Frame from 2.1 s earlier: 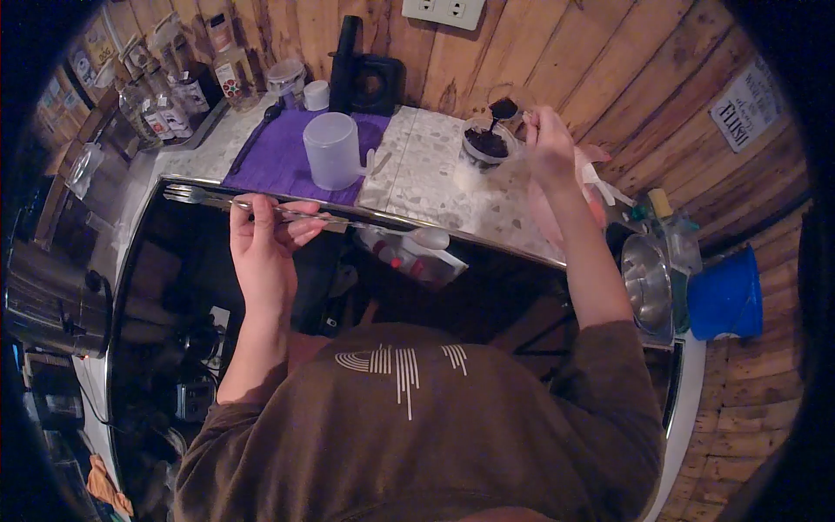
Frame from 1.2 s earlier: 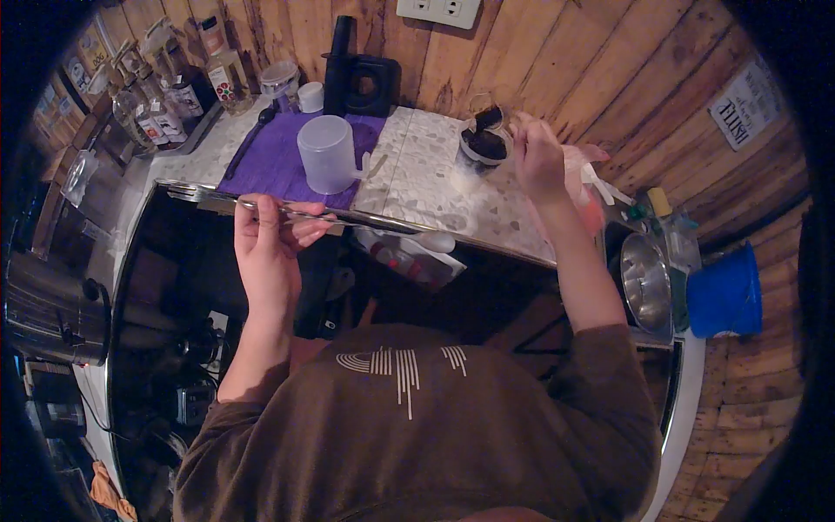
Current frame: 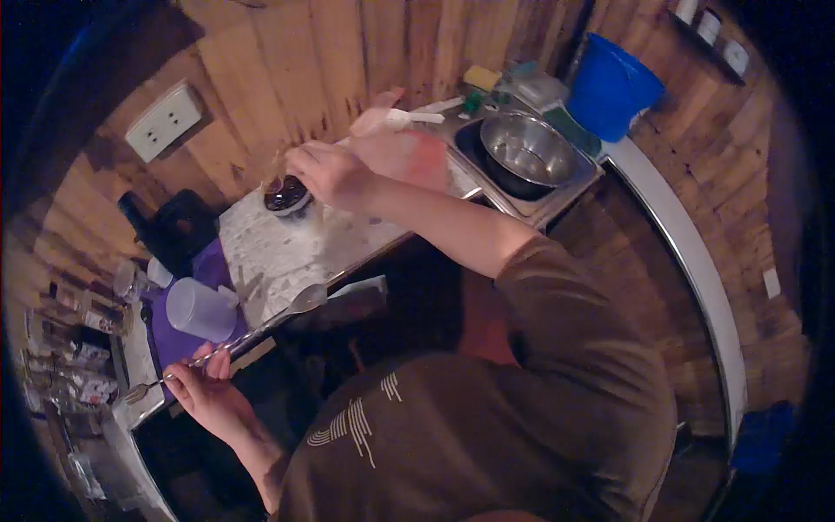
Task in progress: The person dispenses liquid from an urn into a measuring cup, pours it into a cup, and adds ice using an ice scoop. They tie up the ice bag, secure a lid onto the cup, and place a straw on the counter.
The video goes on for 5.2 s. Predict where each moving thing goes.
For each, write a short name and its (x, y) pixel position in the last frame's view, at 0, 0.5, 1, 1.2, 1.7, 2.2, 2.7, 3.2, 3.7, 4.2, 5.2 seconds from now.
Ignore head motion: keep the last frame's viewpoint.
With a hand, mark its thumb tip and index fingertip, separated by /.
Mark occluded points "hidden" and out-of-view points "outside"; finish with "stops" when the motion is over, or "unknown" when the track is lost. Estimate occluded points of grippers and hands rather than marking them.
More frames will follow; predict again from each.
small glass measuring cup: (277, 170) (546, 94) (523, 152) (516, 150) (519, 156) hidden hidden hidden hidden hidden hidden
long metal bar spoon with fork end: (228, 346) (292, 282) (421, 213) (434, 210) (427, 218) (379, 271) (362, 296) (352, 301) (328, 343) (323, 353) (317, 365)
white plastic ice scoop: (399, 119) (399, 119) (399, 119) (399, 119) (399, 119) (397, 118) (425, 113) (394, 102) (324, 134) (319, 132) (312, 134)
left hand: (173, 367)/(180, 356) (237, 303)/(236, 292) (385, 221)/(385, 215) (403, 214)/(399, 210) (388, 226)/(393, 225) (332, 295)/(337, 285) (314, 326)/(315, 313) (304, 333)/(310, 319) (285, 382)/(291, 367) (281, 391)/(287, 376) (275, 402)/(282, 385)
right hand: (301, 169)/(297, 157) (551, 107)/(558, 98) (536, 142)/(526, 130) (530, 142)/(527, 132) (536, 150)/(534, 142) (420, 119)/(409, 106) (455, 115)/(447, 106) (436, 92)/(423, 84) (363, 104)/(348, 103) (359, 99)/(342, 95) (351, 91)/(332, 92)

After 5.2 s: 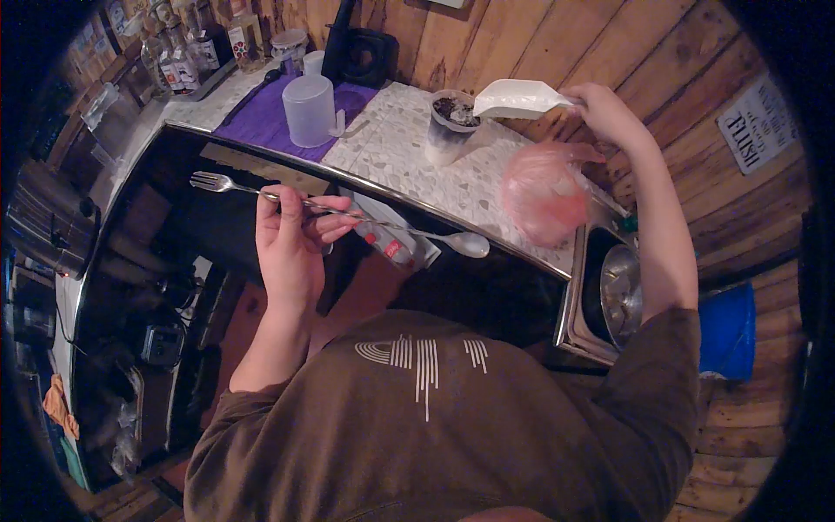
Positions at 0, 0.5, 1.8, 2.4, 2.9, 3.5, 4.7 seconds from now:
long metal bar spoon with fork end: (339, 211) (331, 209) (325, 200) (327, 200) (326, 199) (331, 194) (439, 226)
white plastic ice scoop: (521, 98) (521, 92) (507, 76) (488, 68) (491, 64) (496, 59) (708, 274)
left hand: (282, 192)/(301, 192) (276, 191)/(296, 192) (274, 180)/(291, 182) (277, 180)/(294, 182) (278, 179)/(295, 182) (285, 172)/(302, 176) (395, 189)/(406, 193)
right hand: (574, 107)/(561, 93) (574, 102)/(561, 86) (563, 65)/(548, 57) (551, 56)/(541, 55) (548, 47)/(528, 40) (559, 51)/(544, 39) (701, 310)/(709, 304)

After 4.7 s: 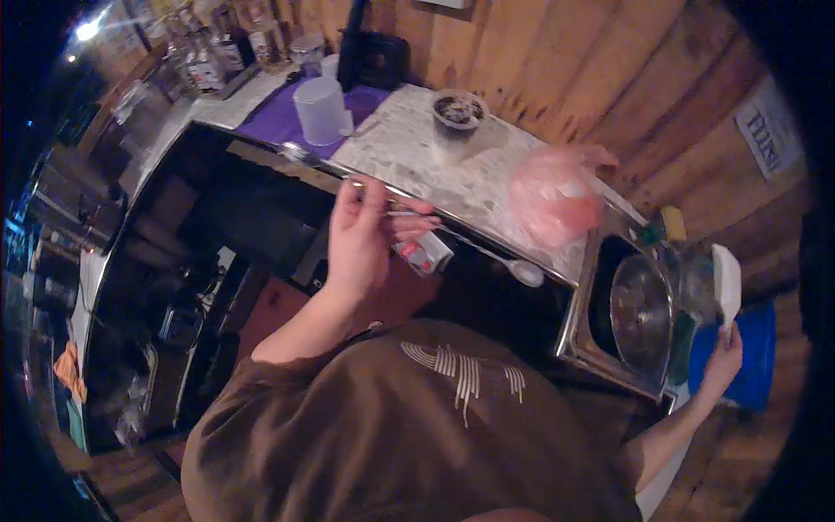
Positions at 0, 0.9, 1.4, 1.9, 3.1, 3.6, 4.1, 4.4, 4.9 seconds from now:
long metal bar spoon with fork end: (415, 215) (357, 192) (268, 198) (254, 200) (663, 202) (637, 294) (621, 322) stops
white plastic ice scoop: (727, 287) (696, 234) (371, 50) (368, 66) stops
left hand: (370, 178)/(384, 184) (308, 165)/(323, 168) (217, 178)/(230, 180) (206, 179)/(218, 182) (659, 181)/(661, 168) (562, 230)/(567, 217) (586, 234)/(589, 205) (589, 204)/(582, 191) (593, 111)/(589, 111)
right hand: (716, 327)/(726, 321) (710, 274)/(717, 274) (399, 35)/(399, 26) (377, 43)/(381, 33) (648, 128)/(652, 116) (646, 292)/(648, 292) (620, 296)/(620, 290) (616, 172)/(616, 163) (645, 133)/(635, 139)

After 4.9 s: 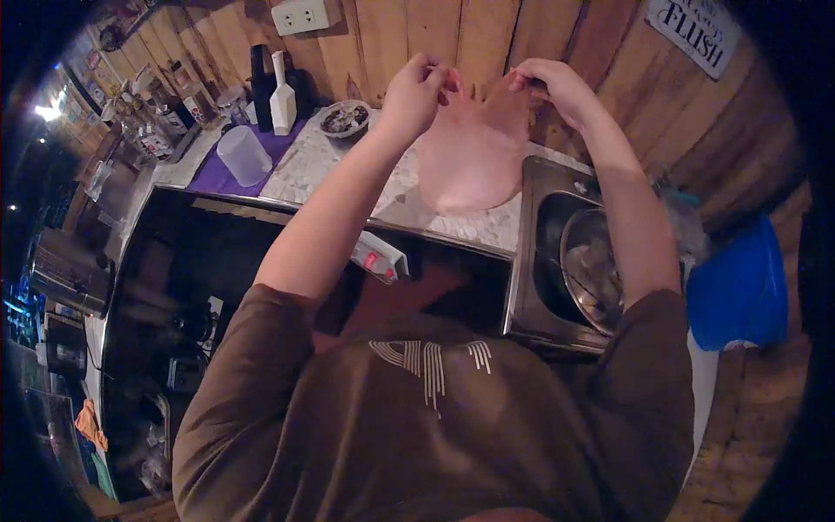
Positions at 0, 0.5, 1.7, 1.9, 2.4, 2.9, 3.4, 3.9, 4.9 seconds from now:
pink plastic ice bag: (472, 157) (471, 176) (480, 187) (481, 189) (478, 189) (477, 195) stops
left hand: (445, 70)/(447, 72) (497, 107)/(496, 98) (474, 134)/(476, 103) (461, 143)/(456, 116) (432, 150)/(433, 152) (455, 165)/(458, 124) (488, 169)/(477, 158) (468, 155)/(451, 140) (469, 164)/(466, 150)
right hand: (523, 69)/(515, 79) (496, 71)/(497, 88) (482, 130)/(482, 129) (483, 123)/(475, 131) (509, 152)/(508, 153) (517, 158)/(521, 160) (473, 136)/(471, 139) (482, 164)/(481, 153) (475, 164)/(468, 165)

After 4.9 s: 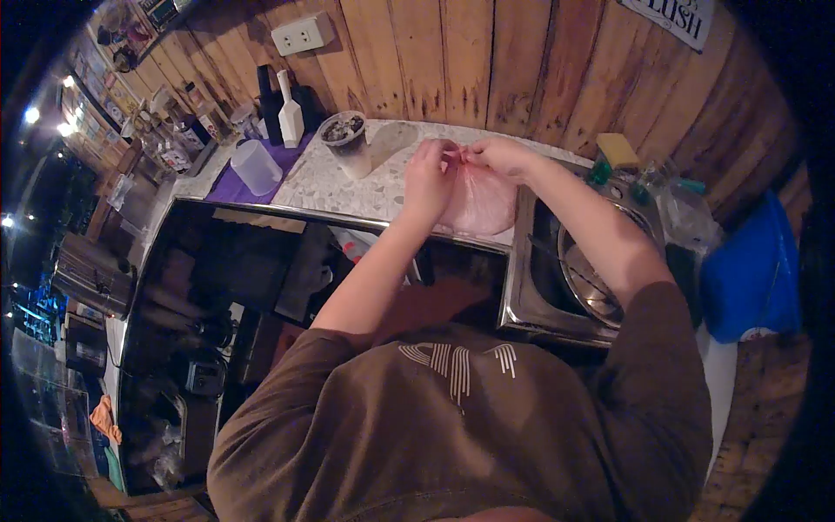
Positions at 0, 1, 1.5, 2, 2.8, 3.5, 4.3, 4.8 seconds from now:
pink plastic ice bag: (475, 196) (474, 196) (457, 190) (443, 200) (299, 297) hidden hidden hidden
mini fridge door: (363, 248) (363, 248) (363, 248) (363, 248) (363, 248) (363, 248) (336, 243) (314, 278)
left hand: (456, 161)/(452, 147) (456, 185)/(450, 169) (354, 309)/(353, 302) (272, 347)/(273, 343) (295, 369)/(299, 367) (318, 443)/(321, 443) (302, 427)/(305, 427) (285, 346)/(280, 329)
right hand: (465, 162)/(460, 164) (467, 163)/(465, 154) (471, 169)/(464, 152) (454, 157)/(458, 149) (316, 287)/(310, 280) (289, 250)/(289, 246) (374, 251)/(380, 235) (311, 301)/(326, 281)

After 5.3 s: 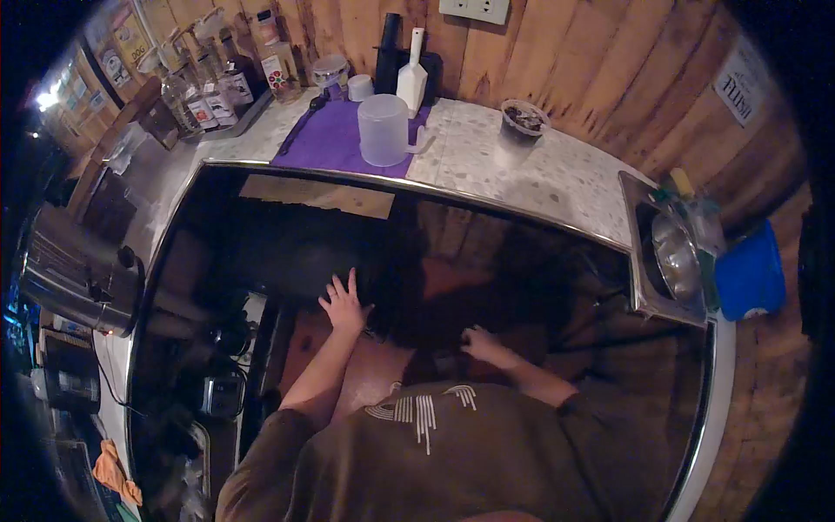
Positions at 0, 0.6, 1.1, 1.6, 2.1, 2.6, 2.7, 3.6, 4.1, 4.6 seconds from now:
clear plastic cup lid: hidden hidden hidden hidden (193, 481) (205, 475) (229, 469) (256, 494) (259, 492) (271, 493)
left hand: (364, 307)/(353, 269) (366, 309)/(348, 285) (382, 477)/(379, 479) (190, 457)/(182, 455) (197, 476)/(193, 474) (211, 471)/(211, 473) (222, 462)/(227, 463) (253, 492)/(253, 491) (255, 491)/(258, 488) (271, 491)/(269, 488)
right hand: (461, 347)/(464, 337) (477, 329)/(474, 318) (373, 337)/(364, 331) (227, 454)/(222, 448) (199, 460)/(198, 454) (205, 477)/(208, 477) (202, 481)/(206, 482) (179, 441)/(177, 433) (183, 462)/(184, 457) (186, 456)/(191, 457)

